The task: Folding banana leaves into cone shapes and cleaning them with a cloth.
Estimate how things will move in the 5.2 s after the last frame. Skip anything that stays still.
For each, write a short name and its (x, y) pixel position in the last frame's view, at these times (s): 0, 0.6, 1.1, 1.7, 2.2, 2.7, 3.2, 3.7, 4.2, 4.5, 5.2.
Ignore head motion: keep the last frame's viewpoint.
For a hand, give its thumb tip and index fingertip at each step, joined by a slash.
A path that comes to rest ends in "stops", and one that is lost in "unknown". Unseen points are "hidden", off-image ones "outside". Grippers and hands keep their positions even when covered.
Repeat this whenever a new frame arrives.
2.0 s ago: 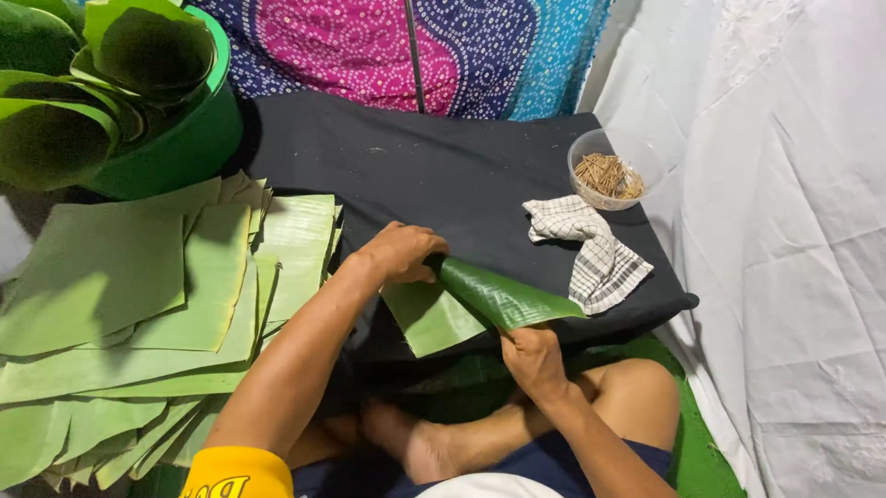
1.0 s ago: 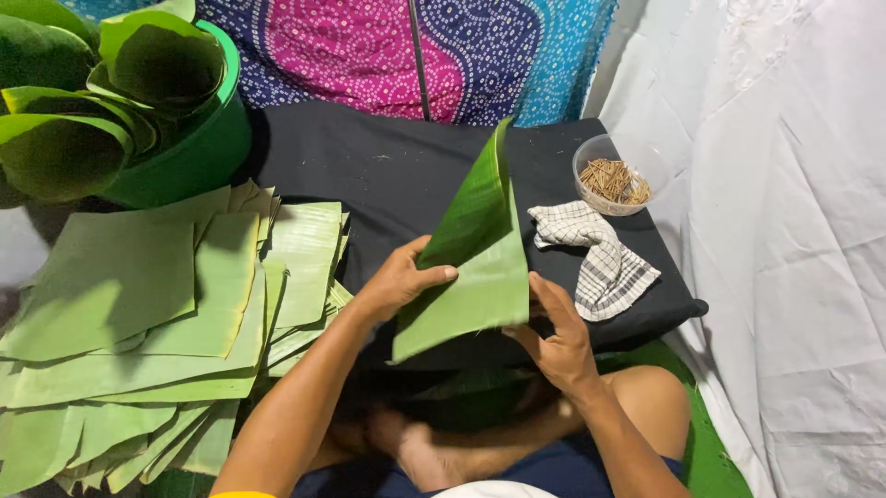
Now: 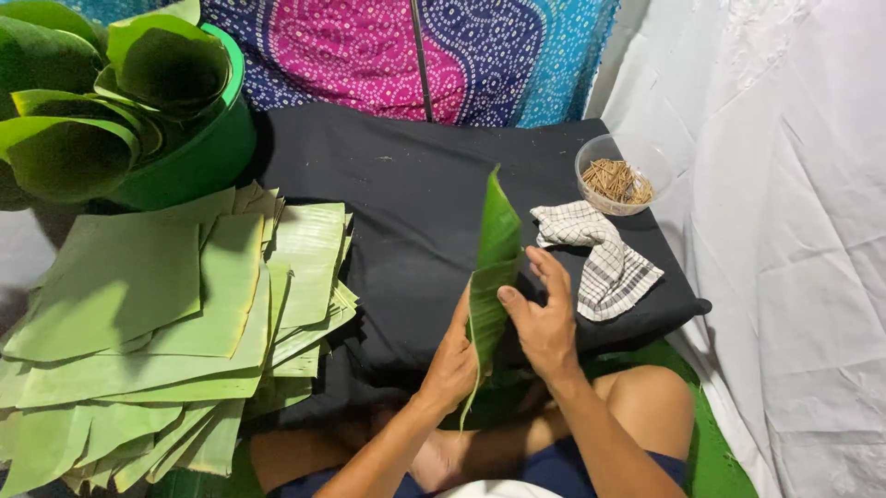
banana leaf rolled into a cone: (490, 284) (487, 268) (458, 282) (466, 288) (468, 287) (460, 289) (452, 298) (447, 301) (445, 296) (441, 306) (463, 300)
left hand: (495, 333)/(475, 283) (481, 327)/(486, 290) (439, 263)/(422, 227) (466, 280)/(449, 230) (476, 292)/(467, 281) (466, 295)/(461, 284) (460, 290)/(456, 285) (447, 283)/(446, 289) (456, 303)/(459, 301) (457, 297)/(459, 301) (465, 294)/(467, 290)
right hand: (504, 291)/(532, 250) (490, 313)/(507, 266) (498, 329)/(485, 286) (472, 335)/(487, 270) (469, 343)/(493, 266) (470, 345)/(493, 271) (503, 328)/(497, 288) (495, 322)/(488, 287) (484, 315)/(486, 285) (480, 316)/(480, 286) (501, 297)/(493, 280)

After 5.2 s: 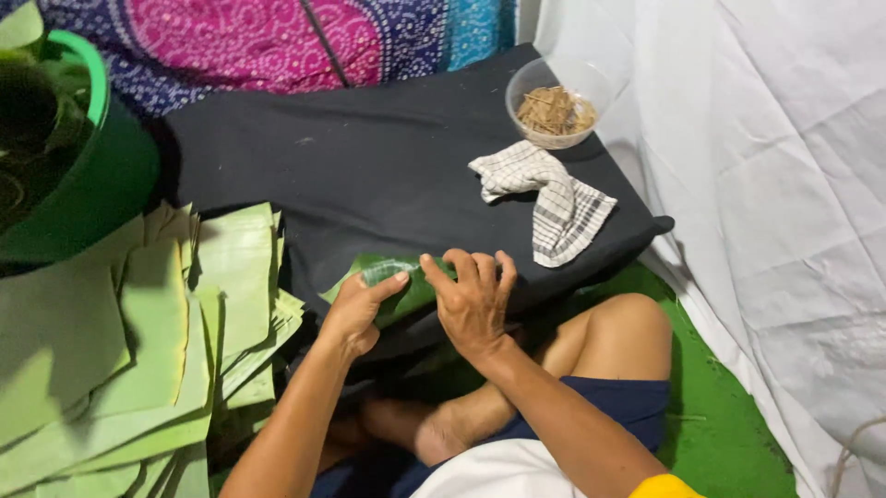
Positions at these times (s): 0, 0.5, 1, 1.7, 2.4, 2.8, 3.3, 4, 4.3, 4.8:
banana leaf rolled into a cone: (401, 284) (401, 285) (403, 288) (402, 283) (405, 268) (406, 238) (448, 181) (456, 178) (456, 183) (456, 185)
left hand: (404, 276)/(407, 271) (402, 291)/(398, 280) (404, 284)/(411, 278) (432, 279)/(418, 293) (433, 267)/(415, 289) (433, 241)/(422, 254) (480, 181)/(472, 189) (488, 178)/(480, 190) stops
right hand: (439, 272)/(426, 257) (438, 284)/(427, 273) (438, 284)/(443, 274) (450, 296)/(439, 291) (458, 283)/(449, 272) (494, 235)/(493, 223) (555, 127)/(549, 124) (544, 129)/(542, 126) (543, 130)/(539, 118) (546, 122)/(544, 122)

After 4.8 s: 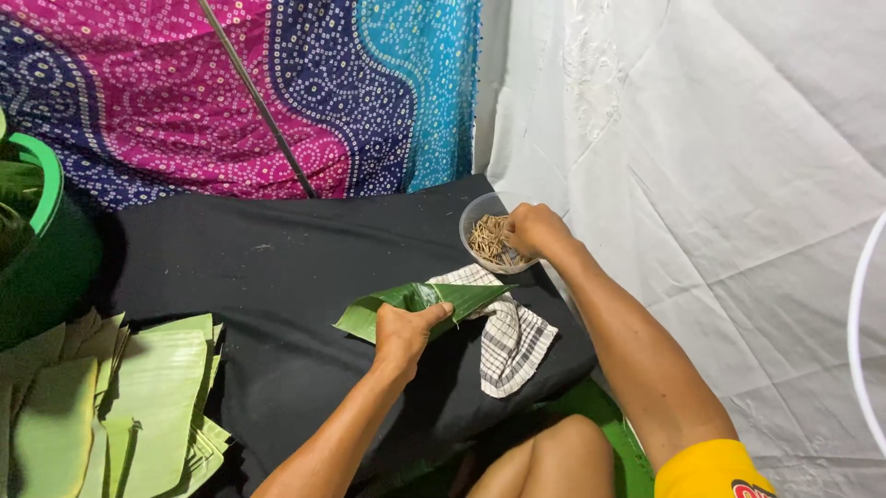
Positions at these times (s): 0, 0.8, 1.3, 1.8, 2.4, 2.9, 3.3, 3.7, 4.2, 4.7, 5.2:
banana leaf rolled into a cone: (418, 304) (415, 310) (410, 316) (410, 317) (410, 317) (406, 317) (406, 318) (406, 320) (404, 321) (396, 326) (321, 402)
left hand: (449, 306)/(441, 312) (446, 313)/(439, 320) (440, 318)/(435, 325) (441, 319)/(433, 330) (440, 319)/(433, 326) (438, 319)/(432, 324) (438, 321)/(432, 329) (436, 322)/(430, 330) (434, 325)/(425, 335) (424, 329)/(416, 343) (350, 406)/(348, 408)
right hand: (511, 239)/(510, 237) (523, 226)/(523, 224) (511, 245)/(513, 233) (514, 232)/(512, 224) (519, 248)/(517, 238) (513, 242)/(514, 231) (520, 236)/(513, 220) (520, 225)/(520, 213) (512, 249)/(512, 239) (499, 254)/(494, 243) (385, 429)/(379, 408)

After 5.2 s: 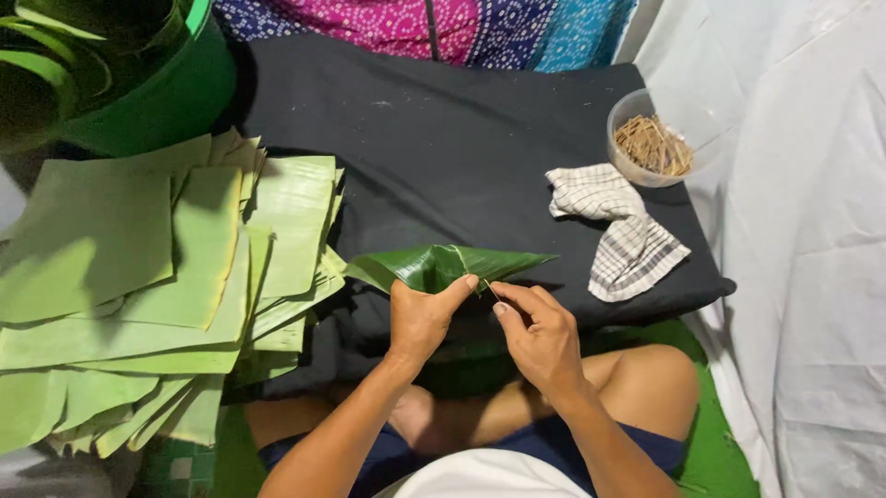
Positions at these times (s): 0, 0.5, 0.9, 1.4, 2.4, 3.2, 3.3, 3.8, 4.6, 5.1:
banana leaf rolled into a cone: (443, 267) (424, 296) (428, 301) (450, 309) (415, 268) (424, 109) (414, 93) (436, 92) (441, 132) (421, 123)
small wooden toothpick: (493, 292) (473, 308) (475, 315) (477, 332) hidden hidden hidden hidden hidden hidden
left hand: (471, 276)/(465, 278) (454, 305)/(449, 306) (461, 314)/(455, 312) (462, 318)/(455, 308) (449, 290)/(443, 282) (378, 125)/(341, 109) (398, 125)/(387, 110) (462, 165)/(424, 117) (457, 165)/(420, 126) (450, 164)/(422, 138)
right hand: (500, 305)/(497, 285) (484, 326)/(479, 305) (482, 325)/(483, 313) (492, 334)/(495, 326) (489, 306)/(513, 275) (451, 182)/(452, 151) (442, 165)/(445, 134) (456, 158)/(460, 132) (452, 169)/(457, 144) (454, 179)/(455, 149)

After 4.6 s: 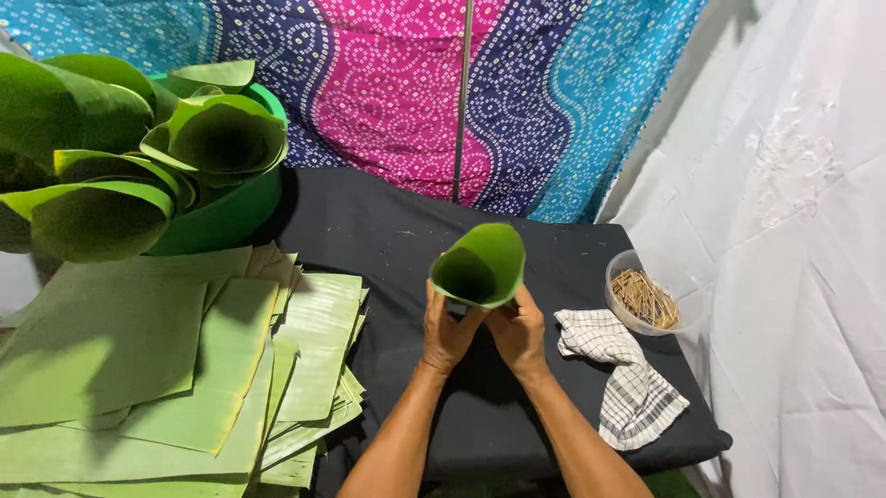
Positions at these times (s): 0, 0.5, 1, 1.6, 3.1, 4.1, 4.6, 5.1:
banana leaf rolled into a cone: (478, 270) (459, 259) (506, 277) (482, 331) (468, 260) (491, 258) (493, 308) (499, 278)
left hand: (490, 300)/(461, 265) (483, 299)/(458, 271) (492, 305)/(468, 261) (483, 309)/(477, 278) (458, 285)/(473, 284) (484, 308)/(482, 277) stops
right hand: (483, 302)/(490, 282) (483, 311)/(487, 284) (494, 307)/(498, 289) (488, 323)/(498, 296) (485, 319)/(499, 288) (494, 318)/(508, 291) (499, 318)/(522, 285) (498, 314)/(512, 289)

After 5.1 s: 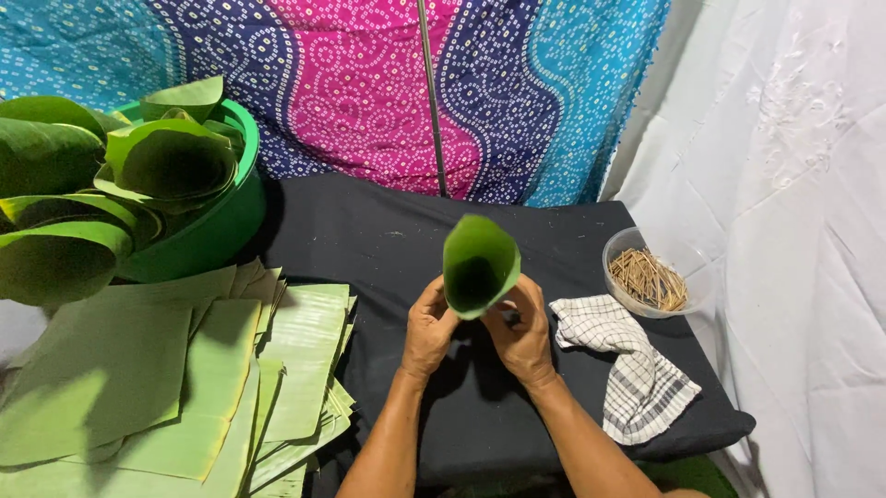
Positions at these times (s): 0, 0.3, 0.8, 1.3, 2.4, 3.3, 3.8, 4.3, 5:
banana leaf rolled into a cone: (479, 270) (482, 237) (466, 240) (435, 244) (230, 155) (215, 200) (236, 150) (257, 166) (243, 149)
left hand: (465, 300)/(463, 272) (464, 297)/(458, 266) (472, 303)/(459, 270) (432, 313)/(408, 278) (181, 163)/(177, 133) (162, 195)/(152, 153) (204, 165)/(196, 147) (206, 205)/(164, 143) (18, 258)/outside
right hand: (480, 307)/(491, 281) (491, 303)/(499, 274) (481, 304)/(487, 273) (454, 314)/(453, 284) (242, 203)/(230, 161) (275, 253)/(280, 223) (254, 153)/(245, 155) (278, 166)/(259, 186) (271, 172)/(261, 166)

